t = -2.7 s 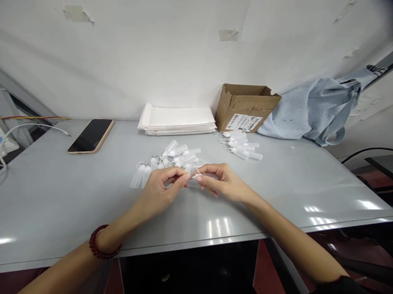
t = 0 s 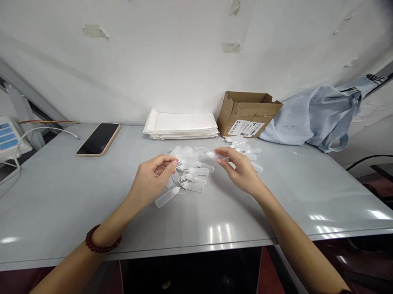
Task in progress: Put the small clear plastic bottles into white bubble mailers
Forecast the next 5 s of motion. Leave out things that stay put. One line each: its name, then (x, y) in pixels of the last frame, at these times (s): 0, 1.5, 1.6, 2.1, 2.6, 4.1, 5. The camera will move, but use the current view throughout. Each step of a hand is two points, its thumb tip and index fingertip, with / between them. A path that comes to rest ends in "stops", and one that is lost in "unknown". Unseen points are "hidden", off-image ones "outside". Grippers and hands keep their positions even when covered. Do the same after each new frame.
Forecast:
small clear plastic bottle: (217, 155) (207, 172) stops
left hand: (177, 162)/(178, 165) (187, 168)/(187, 176) (186, 168)/(186, 176) (187, 168)/(186, 177) stops
right hand: (219, 160)/(215, 153) (207, 176)/(200, 169) (207, 176)/(200, 169) (207, 176)/(200, 169) (207, 176)/(199, 173) (203, 176)/(199, 171) (202, 175)/(196, 173)

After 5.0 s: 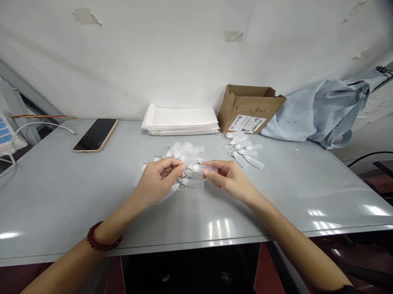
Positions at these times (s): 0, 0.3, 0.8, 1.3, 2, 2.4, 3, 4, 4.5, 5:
small clear plastic bottle: (241, 161) (241, 161) (241, 161) (241, 161) (241, 161) (241, 161) (242, 161) (218, 176) (215, 172) (214, 171)
left hand: (186, 167)/(186, 173) (186, 169)/(185, 176) (187, 171)/(186, 178) (188, 172)/(187, 178) (187, 167)/(187, 175) (188, 170)/(187, 179) (172, 159)/(172, 162) (183, 170)/(187, 158) (186, 169)/(188, 169) (191, 173)/(192, 174)
right hand: (202, 171)/(196, 169) (202, 173)/(195, 170) (202, 175)/(195, 172) (201, 175)/(195, 172) (203, 172)/(196, 170) (200, 174)/(195, 173) (240, 157)/(241, 152) (215, 173)/(209, 178) (217, 169)/(212, 179) (215, 169)/(206, 175)

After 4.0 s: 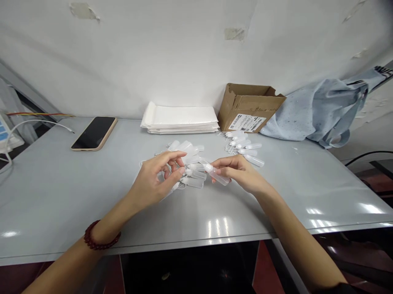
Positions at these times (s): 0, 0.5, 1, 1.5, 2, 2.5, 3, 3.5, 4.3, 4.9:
small clear plastic bottle: (218, 175) (215, 170) (214, 170) (213, 172) (213, 173) (211, 173) (210, 174) (210, 173) (209, 176) (208, 176)
left hand: (183, 169)/(187, 157) (185, 168)/(188, 168) (191, 172)/(191, 173) (191, 171)/(192, 177) (191, 171)/(192, 176) (191, 172)/(192, 177) (191, 173)/(191, 177) (189, 169)/(191, 179) (191, 176)/(191, 182) (192, 176)/(192, 182)
right hand: (215, 172)/(209, 177) (217, 168)/(212, 178) (215, 168)/(206, 174) (213, 169)/(205, 176) (208, 168)/(204, 176) (205, 170)/(201, 178) (201, 173)/(196, 178) (203, 170)/(198, 177) (201, 173)/(194, 181) (200, 175)/(195, 183)

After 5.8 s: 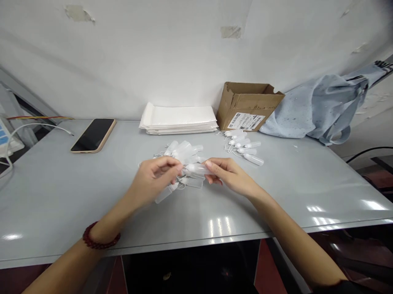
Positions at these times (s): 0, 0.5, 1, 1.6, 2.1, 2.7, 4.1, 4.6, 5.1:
small clear plastic bottle: (254, 159) (253, 158) (253, 158) (234, 158) (214, 170) (213, 170) (211, 174) stops
left hand: (180, 167)/(180, 172) (153, 151)/(147, 161) (152, 150)/(154, 154) (164, 154)/(165, 158) (187, 171)/(187, 173) (185, 169)/(187, 175) (189, 174)/(191, 183) (188, 174)/(189, 184) (189, 175)/(189, 187)
right hand: (206, 163)/(207, 181) (241, 151)/(245, 151) (250, 164)/(252, 160) (230, 161)/(232, 159) (209, 178)/(213, 170) (208, 178)/(212, 169) (206, 182)/(206, 174) stops

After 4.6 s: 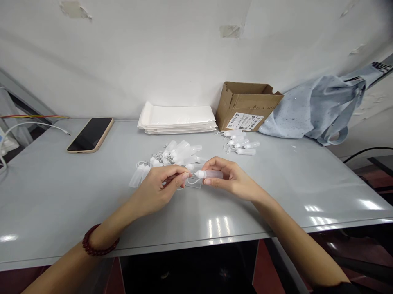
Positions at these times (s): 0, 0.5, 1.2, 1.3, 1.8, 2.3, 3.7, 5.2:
left hand: (187, 175)/(188, 184) (188, 176)/(188, 187) (188, 180)/(188, 192) (189, 181)/(188, 192) (189, 182)/(189, 192) (189, 179)/(193, 184) (188, 180)/(190, 186) (156, 151)/(156, 147)
right hand: (204, 182)/(204, 174) (205, 182)/(204, 176) (202, 186)/(202, 181) (201, 186)/(201, 181) (199, 186)/(200, 181) (200, 183)/(202, 179) (199, 184)/(200, 180) (248, 154)/(243, 150)

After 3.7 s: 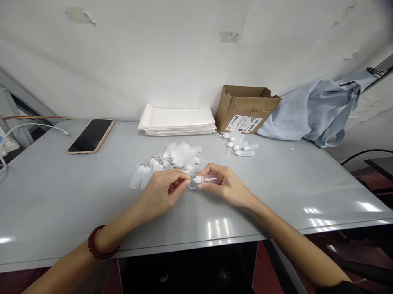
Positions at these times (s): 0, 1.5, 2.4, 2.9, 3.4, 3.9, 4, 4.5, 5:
small clear plastic bottle: (246, 153) (246, 153) (226, 171) (214, 182) stops
left hand: (188, 181)/(190, 188) (156, 152)/(156, 149) (178, 165)/(182, 160) (190, 177)/(194, 174) (187, 174)/(191, 179) (189, 175)/(192, 182) stops
right hand: (198, 185)/(199, 181) (247, 155)/(242, 152) (224, 168)/(219, 165) (209, 179)/(203, 176) (207, 180)/(199, 169) (206, 181)/(198, 170) (206, 182)/(198, 170) (206, 180)/(199, 170) (206, 178)/(202, 171)

